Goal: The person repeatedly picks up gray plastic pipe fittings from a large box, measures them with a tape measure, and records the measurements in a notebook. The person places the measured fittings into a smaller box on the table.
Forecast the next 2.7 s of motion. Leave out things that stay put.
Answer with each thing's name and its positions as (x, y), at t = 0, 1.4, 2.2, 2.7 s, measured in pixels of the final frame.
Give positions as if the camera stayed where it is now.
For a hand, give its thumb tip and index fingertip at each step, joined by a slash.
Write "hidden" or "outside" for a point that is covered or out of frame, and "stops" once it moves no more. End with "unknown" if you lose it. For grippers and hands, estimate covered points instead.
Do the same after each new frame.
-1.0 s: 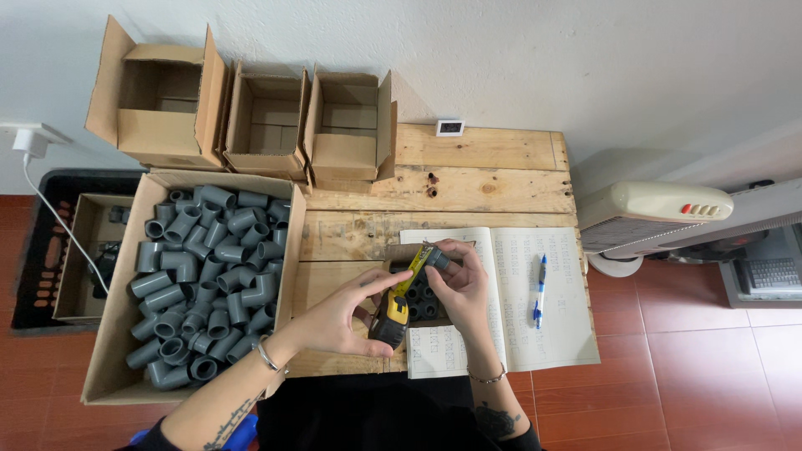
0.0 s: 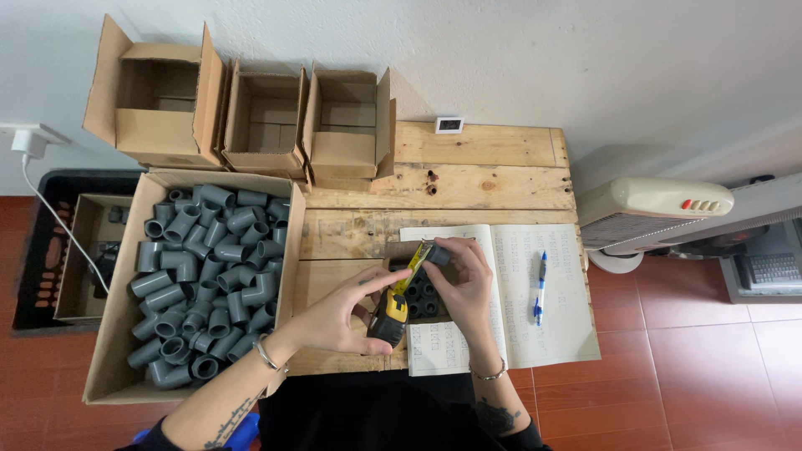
yellow and black tape measure: (388, 318) (390, 319) (352, 295) (352, 309)
gray plastic pipe fitting: (439, 256) (439, 257) (458, 253) (456, 265)
left hand: (391, 358)/(406, 271) (393, 359)/(408, 272) (357, 313)/(353, 274) (362, 305)/(356, 270)
right hand: (425, 262)/(439, 239) (426, 262)/(440, 245) (451, 259)/(456, 242) (457, 269)/(456, 254)

